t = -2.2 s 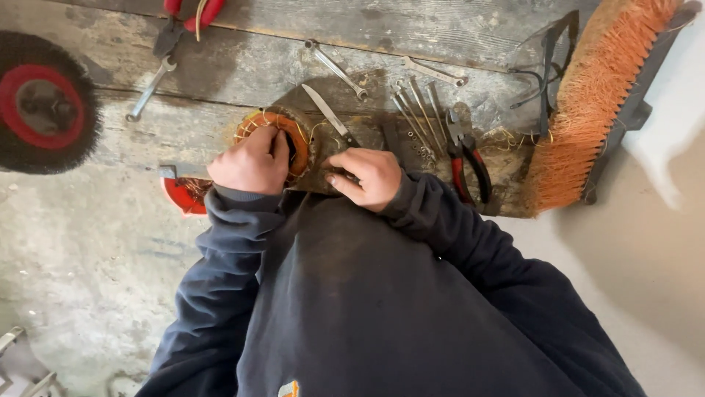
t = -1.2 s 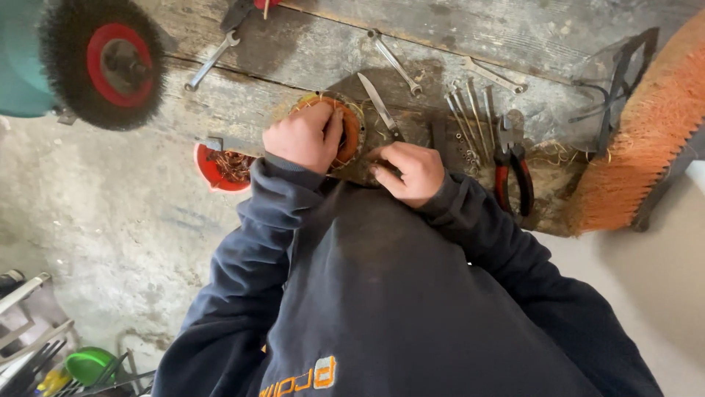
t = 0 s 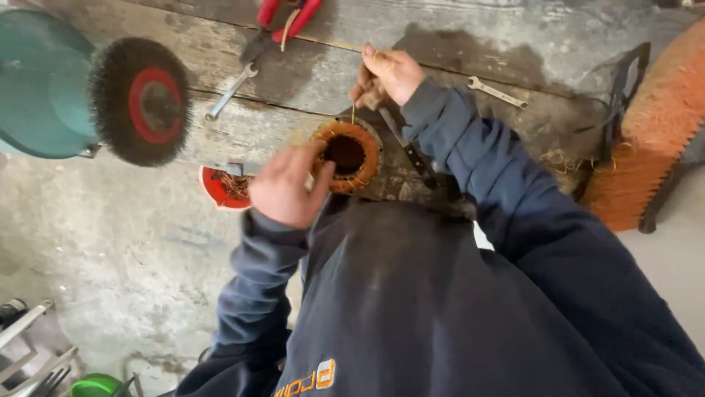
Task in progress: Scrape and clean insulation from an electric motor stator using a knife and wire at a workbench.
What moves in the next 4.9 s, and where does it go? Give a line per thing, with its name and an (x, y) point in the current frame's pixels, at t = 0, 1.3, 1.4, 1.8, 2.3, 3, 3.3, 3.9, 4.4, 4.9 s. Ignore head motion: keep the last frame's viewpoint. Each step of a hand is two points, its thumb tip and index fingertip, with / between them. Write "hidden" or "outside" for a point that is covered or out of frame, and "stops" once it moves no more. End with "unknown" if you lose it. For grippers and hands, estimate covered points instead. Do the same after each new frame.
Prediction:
copper-wound motor stator: (345, 154) (336, 148) (331, 150) (327, 154) (333, 152) (339, 153) (335, 154) (339, 152) stops
yellow lacing string: (354, 111) (338, 126) (326, 116) (349, 120) (330, 107) (339, 99) (336, 94) (342, 91) (341, 96) (353, 91)
left hand: (333, 163)/(326, 141) (347, 155)/(328, 104) (338, 155)/(317, 103) (327, 143)/(318, 102) (320, 136)/(313, 123) (333, 126)/(324, 119) (334, 137)/(329, 121) (327, 133)/(326, 119) (314, 162)/(316, 139) (316, 123)/(310, 119)
right hand: (367, 48)/(365, 81) (339, 133)/(344, 101) (331, 122)/(340, 96) (371, 115)/(365, 123) outside (367, 137)/(367, 121) stops

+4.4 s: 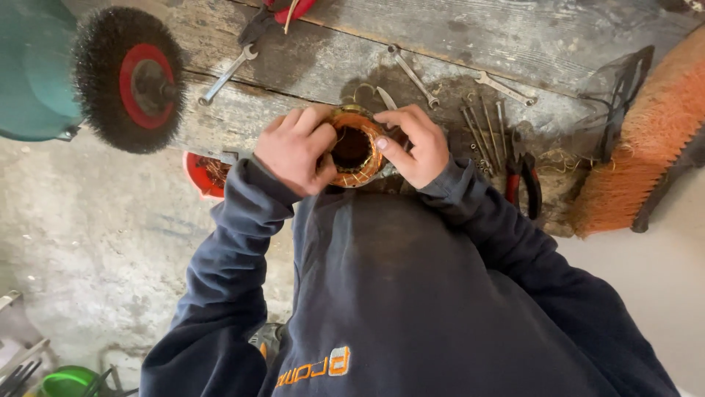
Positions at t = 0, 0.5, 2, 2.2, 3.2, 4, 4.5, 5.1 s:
copper-wound motor stator: (351, 148) (354, 147) (351, 164) (351, 165) (350, 159) (356, 157) (343, 154) (353, 145)
yellow lacing string: (361, 93) (377, 89) (321, 88) (338, 116) (325, 97) (333, 107) (359, 143) (302, 173)
left hand: (326, 161)/(331, 137) (333, 121)/(328, 116) (331, 124)/(331, 112) (335, 103)/(331, 104) (322, 140)/(322, 131) (324, 139)/(323, 130) (338, 133)/(340, 112) (271, 251)/(266, 253)
right hand: (378, 141)/(380, 117) (381, 141)/(384, 119) (348, 144)/(346, 125) (348, 145)/(346, 126) (350, 137)/(346, 126) (354, 150)/(353, 117) (376, 164)/(382, 155) (349, 157)/(350, 144)

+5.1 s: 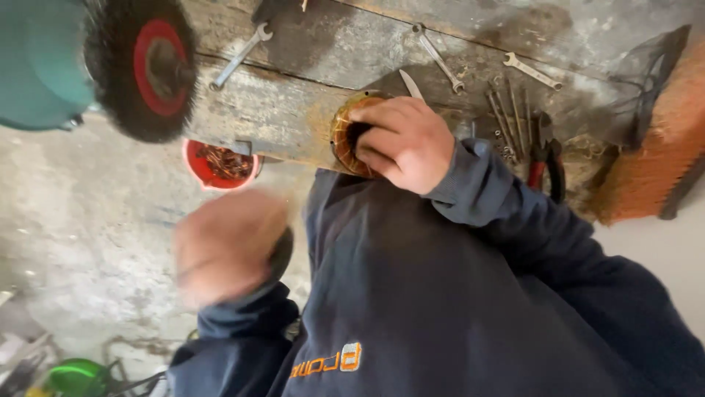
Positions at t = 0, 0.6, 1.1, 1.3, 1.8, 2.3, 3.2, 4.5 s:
copper-wound motor stator: (367, 135) (374, 146) (371, 155) (352, 158) (345, 148) (332, 152) (322, 158) (313, 163)
yellow lacing string: (319, 165) (309, 146) (307, 136) (307, 136) (306, 152) (304, 179) (262, 152) (255, 164)
left hand: (286, 248)/(281, 250) (233, 196)/(225, 173) (239, 194)/(220, 173) (295, 176)/(289, 152) (336, 134)/(329, 105) (327, 285)/(294, 272) (234, 217)/(234, 204) (272, 198)/(268, 196)
right hand: (362, 147)/(363, 134) (359, 131)/(354, 117) (363, 125)/(367, 126) (354, 123)/(345, 104) (341, 125)/(347, 115) (384, 159)/(378, 138) (316, 146)/(311, 130) (318, 166)/(298, 131)

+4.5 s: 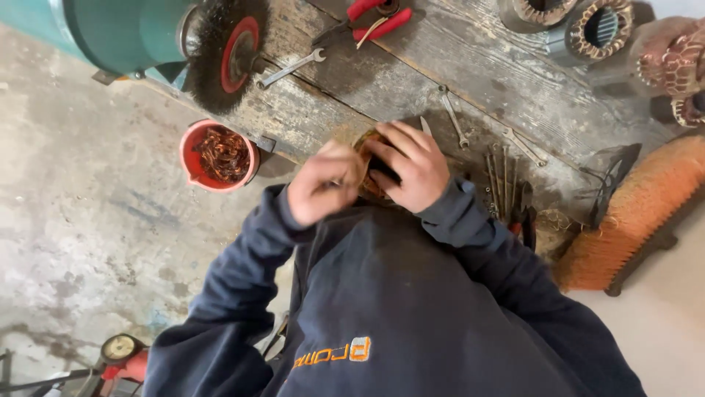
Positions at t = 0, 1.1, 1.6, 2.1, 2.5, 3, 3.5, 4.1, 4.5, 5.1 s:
copper-wound motor stator: (381, 165) (383, 168) (395, 169) (417, 177) (414, 179) (418, 166) (404, 172) (401, 174) (411, 171) (414, 171)
yellow lacing string: (344, 149) (322, 146) (326, 155) (396, 159) (386, 164) (360, 149) (342, 168) (381, 150) (390, 160) (383, 157)
left hand: (352, 182)/(349, 179) (349, 187)/(346, 165) (378, 161)/(372, 134) (390, 147)/(388, 142) (367, 168)/(364, 168) (222, 188)/(236, 172) (138, 166)/(122, 159) (373, 157)/(373, 147) (389, 162)/(391, 145) (391, 159)/(390, 145)
right hand: (376, 171)/(375, 136) (366, 156)/(367, 138) (405, 168)/(409, 132) (431, 197)/(450, 161) (402, 175)/(402, 163) (481, 265)/(469, 247) (401, 158)/(391, 124) (405, 154)/(399, 145) (406, 160)/(402, 133) (401, 151)/(404, 146)

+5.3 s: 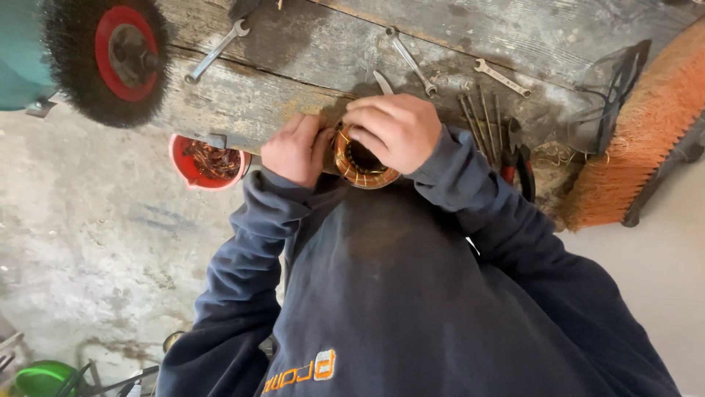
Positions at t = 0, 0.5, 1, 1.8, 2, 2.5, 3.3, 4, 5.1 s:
copper-wound motor stator: (365, 152) (372, 155) (366, 154) (349, 153) (349, 153) (341, 164) (332, 163) (338, 147) (338, 147)
yellow lacing string: (336, 132) (332, 153) (344, 144) (202, 196) (210, 201) (285, 163) (315, 159) (387, 177) (279, 172)
left hand: (332, 130)/(325, 124) (327, 147)/(331, 133) (340, 152)/(334, 130) (88, 267)/(105, 262) (35, 266)/(73, 266) (178, 235)/(166, 235) (307, 168)/(301, 151) (359, 205)/(350, 191) (174, 162)/(200, 166)
right hand: (352, 128)/(349, 116) (360, 153)/(342, 136) (350, 148)/(352, 142) (553, 141)/(556, 140) (407, 133)/(413, 125) (321, 156)/(311, 143) (330, 152)/(311, 137) (420, 208)/(433, 192) unknown

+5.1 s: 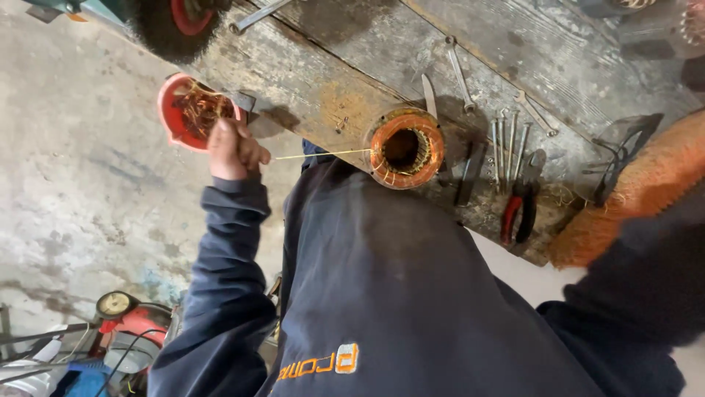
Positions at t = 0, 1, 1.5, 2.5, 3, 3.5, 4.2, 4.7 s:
copper-wound motor stator: (405, 148) (432, 131) (457, 126) stops
yellow lacing string: (314, 156) (368, 135) (353, 136) (393, 151) (393, 143) (395, 146) stops
black-handled knife: (431, 103) (431, 103) (438, 117) (399, 180) (399, 172) (397, 176) (401, 187) (405, 186)
left hand: (211, 121)/(235, 132) (359, 141)/(362, 127) (346, 136)/(337, 136) (393, 151)/(389, 144) (394, 145)/(391, 142) (394, 145)/(391, 141) (394, 150)/(392, 143) (393, 152)/(393, 144)

